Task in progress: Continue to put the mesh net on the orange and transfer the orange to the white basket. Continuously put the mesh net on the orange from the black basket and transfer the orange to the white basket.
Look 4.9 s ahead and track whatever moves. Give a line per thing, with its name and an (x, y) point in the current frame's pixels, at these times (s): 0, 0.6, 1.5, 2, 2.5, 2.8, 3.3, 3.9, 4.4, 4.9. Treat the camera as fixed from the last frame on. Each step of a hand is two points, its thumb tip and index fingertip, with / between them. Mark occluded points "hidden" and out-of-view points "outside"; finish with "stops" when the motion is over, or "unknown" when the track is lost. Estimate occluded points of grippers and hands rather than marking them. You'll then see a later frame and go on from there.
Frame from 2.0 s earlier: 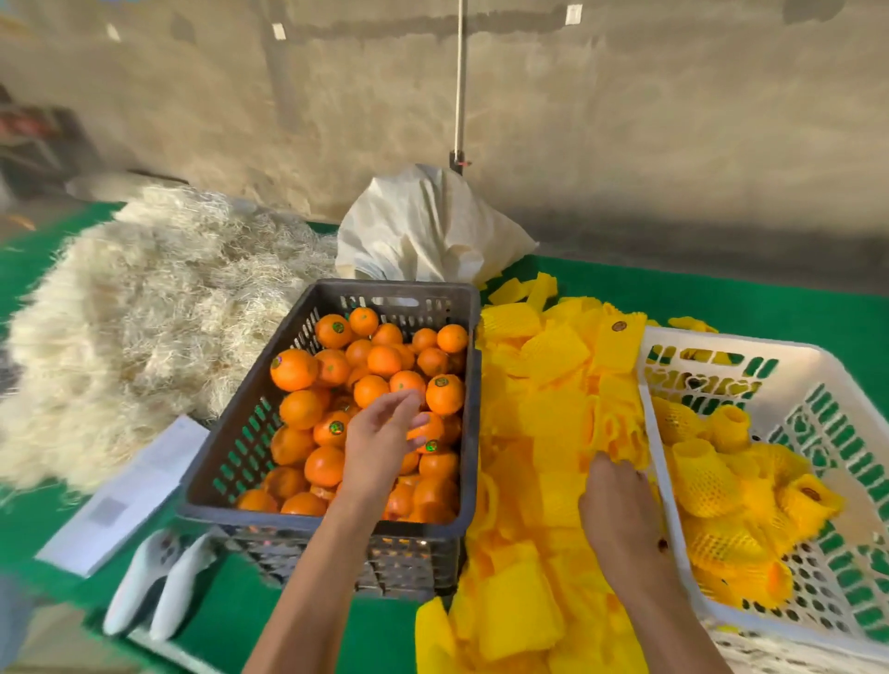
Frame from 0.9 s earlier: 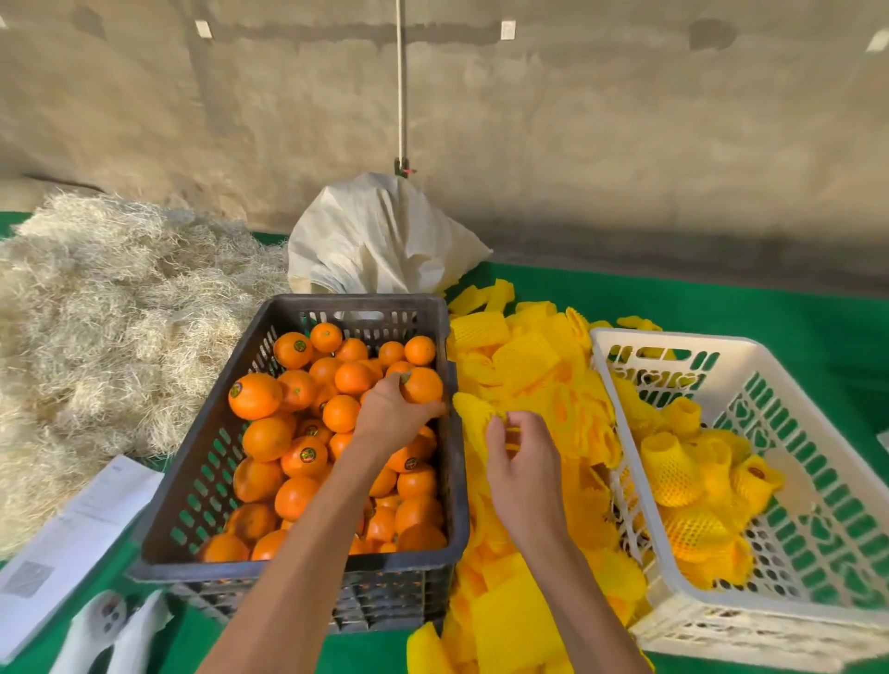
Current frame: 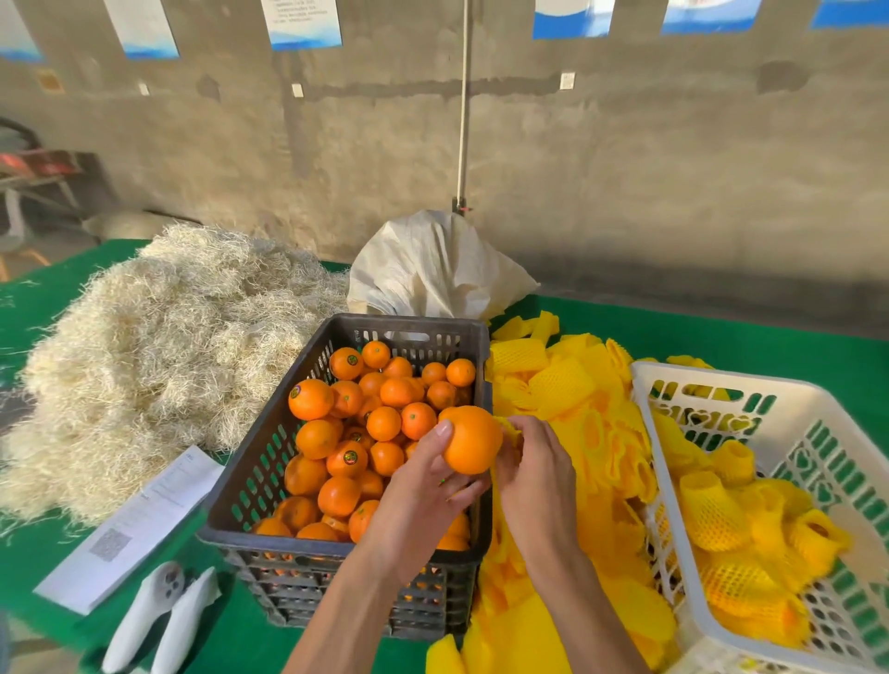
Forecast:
orange: (471, 439) (473, 460) (498, 452) (445, 430) (459, 421) (556, 424) (741, 452) hidden hidden hidden
yellow foam mesh net: (508, 438) (503, 438) (495, 427) (453, 415) (462, 413) (557, 414) (747, 447) hidden hidden hidden
yellow foam mesh net: hidden hidden hidden hidden hidden hidden hidden hidden (520, 440) (508, 419)
left hand: (457, 430)/(474, 426) (482, 451)/(468, 475) (509, 463)/(485, 405) (469, 421)/(457, 408) (475, 425)/(456, 400) (563, 441)/(535, 397) (719, 462)/(716, 426) (488, 433)/(490, 416) (417, 474)/(409, 459) (447, 530)/(446, 524)
right hand: (498, 437)/(506, 423) (507, 424)/(503, 410) (529, 423)/(529, 417) (484, 436)/(489, 407) (494, 443)/(498, 409) (560, 440)/(591, 404) (749, 474)/(778, 456) (523, 512)/(519, 491) (513, 450)/(515, 439) (493, 426)/(517, 393)

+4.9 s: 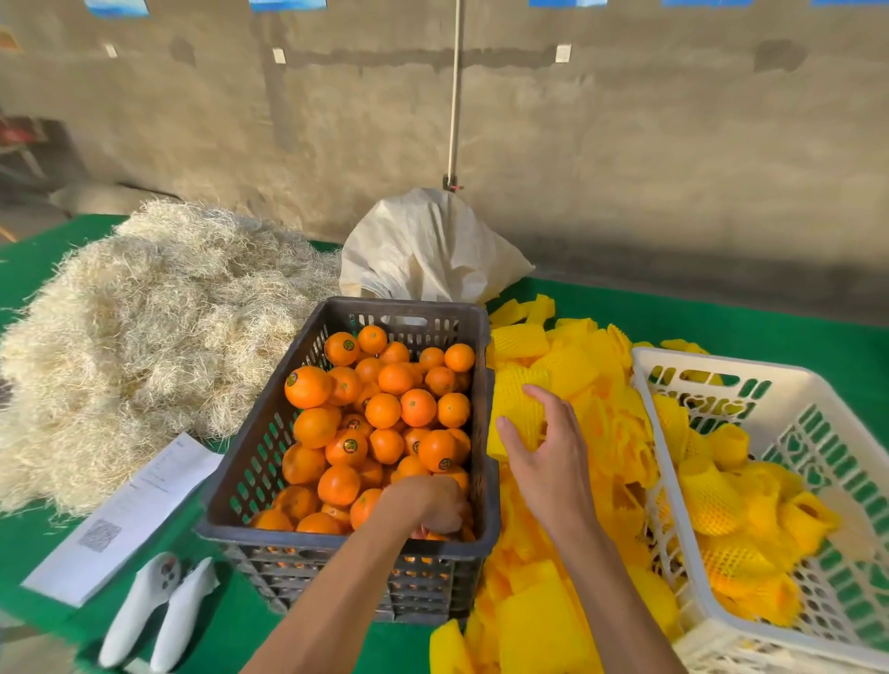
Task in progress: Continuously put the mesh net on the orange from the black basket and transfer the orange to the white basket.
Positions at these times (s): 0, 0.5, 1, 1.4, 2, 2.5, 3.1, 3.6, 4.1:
orange: (439, 525) (428, 409) (444, 403) (470, 415) (448, 422) (442, 417) (452, 404) (435, 419) (463, 409)
yellow foam mesh net: (517, 410) (505, 429) (490, 426) (505, 441) (482, 427) (478, 424) (456, 448) (468, 414) (477, 411)
left hand: (452, 519)/(449, 512) (431, 400)/(424, 418) (420, 391)/(473, 418) (451, 398)/(485, 413) (444, 403)/(444, 419) (463, 409)/(457, 409) (467, 393)/(471, 399) (471, 427)/(424, 395) (490, 424)/(453, 379)
right hand: (502, 417)/(526, 383) (500, 426)/(525, 402) (500, 424)/(489, 414) (471, 443)/(493, 410) (490, 399)/(484, 402) (477, 409)/(475, 395) (458, 439)/(471, 413) (481, 422)/(478, 402) (505, 413)/(505, 382)

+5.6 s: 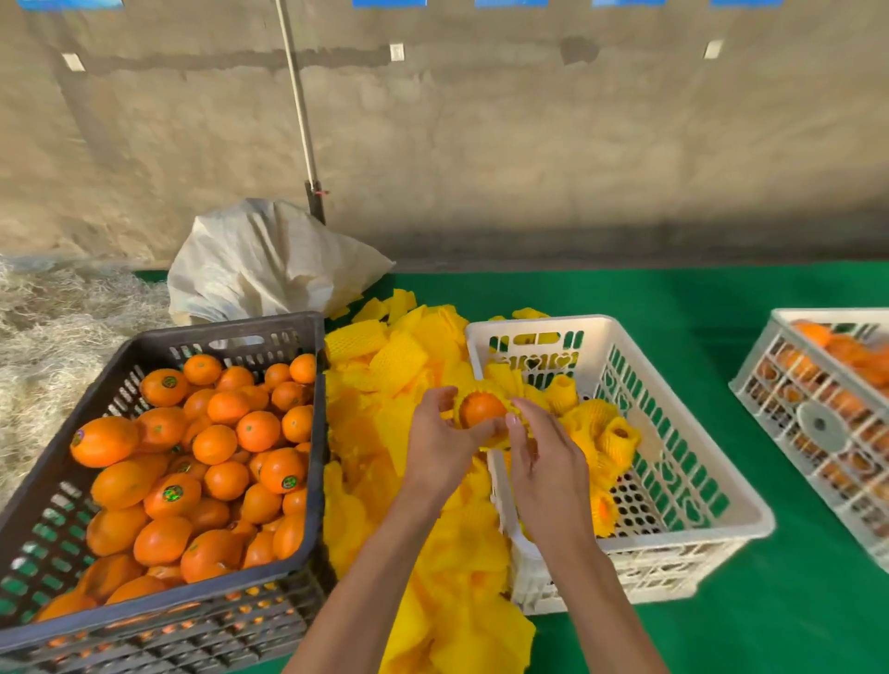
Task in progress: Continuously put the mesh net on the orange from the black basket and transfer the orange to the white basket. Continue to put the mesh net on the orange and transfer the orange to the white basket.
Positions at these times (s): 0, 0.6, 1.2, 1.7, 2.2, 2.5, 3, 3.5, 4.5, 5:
orange: (482, 413) (520, 434) stops
yellow foam mesh net: (486, 406) (520, 434) stops
orange: hidden hidden hidden hidden hidden (240, 470) (300, 458) (301, 462) (388, 415) (536, 389)
yellow foam mesh net: hidden hidden (377, 444) (296, 437) (291, 463) (308, 447) (331, 443) (305, 438) (388, 415) (533, 389)
left hand: (502, 413)/(463, 382) (384, 412)/(385, 408) (322, 441)/(336, 463) (225, 456)/(240, 472) (192, 541)/(154, 518) (191, 463)/(191, 477) (224, 453)/(246, 445) (262, 460)/(202, 452) (367, 436)/(341, 394) (517, 418)/(504, 387)
right hand: (511, 422)/(511, 398) (424, 534)/(437, 484) (330, 455)/(331, 428) (224, 476)/(228, 444) (248, 468)/(253, 449) (261, 455)/(269, 439) (278, 458)/(282, 433) (273, 462)/(271, 448) (367, 446)/(383, 423) (537, 419)/(560, 391)

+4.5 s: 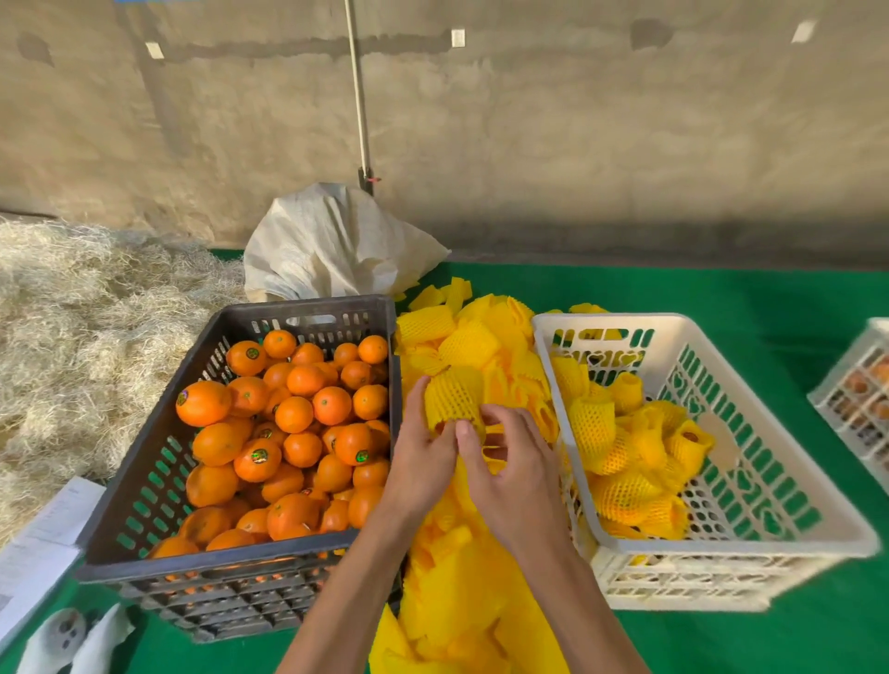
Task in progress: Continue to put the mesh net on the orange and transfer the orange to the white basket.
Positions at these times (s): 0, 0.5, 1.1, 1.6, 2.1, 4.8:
orange: (454, 400) (599, 386) (638, 398) stops
yellow foam mesh net: (454, 400) (596, 386) (638, 398) stops
orange: (356, 445) (356, 445) (356, 445) (356, 445) (357, 438) (350, 367)
yellow foam mesh net: hidden hidden hidden (461, 406) (389, 420) (361, 363)
left hand: (456, 417)/(429, 375) (606, 411)/(589, 379) (455, 407)/(453, 383) (338, 459)/(330, 451) (366, 461)/(347, 416) unknown
right hand: (467, 425)/(477, 405) (634, 413)/(654, 387) (496, 428)/(495, 398) (440, 397)/(440, 385) (388, 431)/(396, 405) (354, 366)/(361, 349)

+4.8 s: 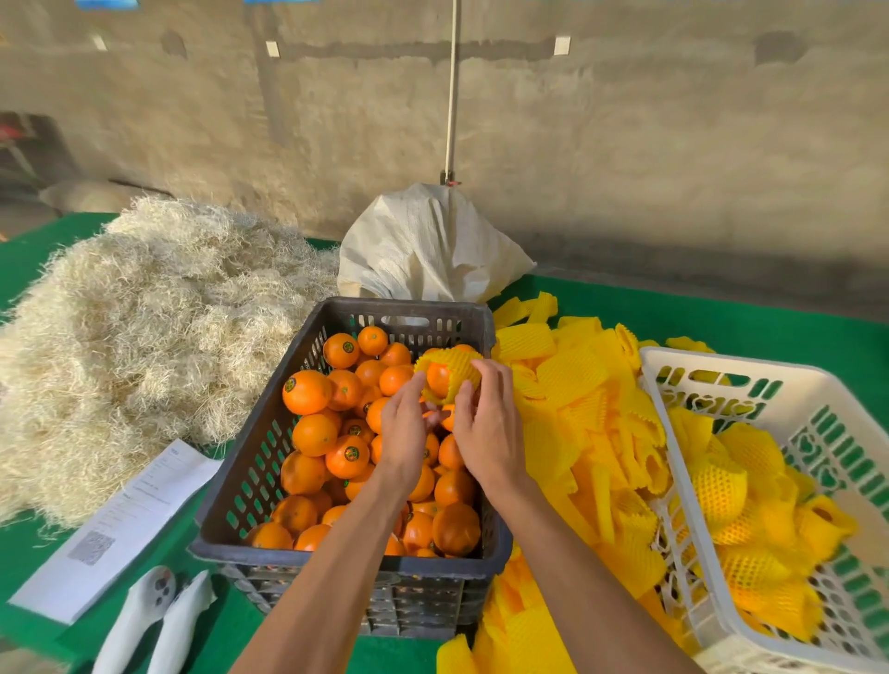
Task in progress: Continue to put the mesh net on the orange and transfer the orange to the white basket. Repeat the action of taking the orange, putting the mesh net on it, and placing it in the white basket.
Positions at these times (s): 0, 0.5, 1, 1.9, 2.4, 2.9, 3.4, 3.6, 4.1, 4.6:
orange: (444, 375) (655, 395) (701, 446) (701, 446) (701, 446) (701, 446) (701, 446) (701, 446) (701, 446) hidden
yellow foam mesh net: (451, 371) (655, 395) (704, 447) stops
orange: hidden hidden (481, 415) (406, 387) (512, 350) (602, 377) (586, 382) (570, 372) (581, 366) (705, 403)
yellow foam mesh net: hidden hidden hidden (546, 459) (595, 379) (603, 358) (609, 366) (583, 368) (580, 367) (702, 403)
right hand: (467, 380)/(473, 362) (706, 424)/(720, 413) (627, 437)/(628, 423) (530, 453)/(538, 460) (594, 377)/(594, 366) (571, 392)/(584, 381) (615, 355)/(605, 359) (587, 375)/(588, 362) (590, 361)/(570, 369) (639, 364)/(634, 365)

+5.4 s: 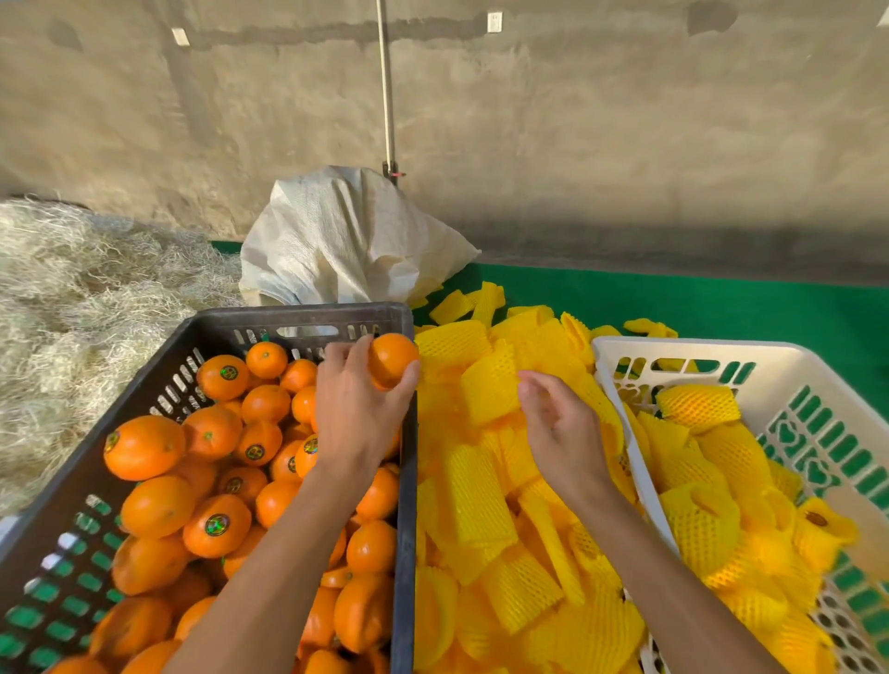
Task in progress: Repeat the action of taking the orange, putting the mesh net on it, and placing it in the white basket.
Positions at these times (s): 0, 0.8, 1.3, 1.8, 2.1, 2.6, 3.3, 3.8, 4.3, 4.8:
orange: (392, 359) (516, 392) (524, 408) (496, 391) (483, 385) (498, 379) (483, 378) (641, 367) (714, 427) (714, 427)
yellow foam mesh net: (492, 385) (550, 406) (517, 373) (517, 376) (499, 377) (503, 360) (485, 371) (641, 369) (714, 427) (714, 427)
yellow foam mesh net: (479, 493) (479, 493) (479, 493) (479, 493) (479, 493) (479, 493) (479, 493) (479, 493) (479, 493) (467, 451)
left hand: (415, 362)/(371, 335) (500, 368)/(519, 376) (514, 389)/(516, 390) (495, 368)/(495, 393) (457, 354)/(454, 415) (495, 373)/(464, 349) (496, 377)/(459, 340) (380, 364)/(388, 345) (394, 466)/(379, 433) (373, 470)/(375, 436)
right hand: (524, 386)/(519, 370) (505, 411)/(526, 366) (512, 419)/(516, 399) (534, 381)/(528, 371) (483, 410)/(486, 402) (517, 386)/(526, 405) (557, 364)/(521, 378) (628, 355)/(554, 359) (460, 475)/(471, 427) (485, 428)/(492, 429)

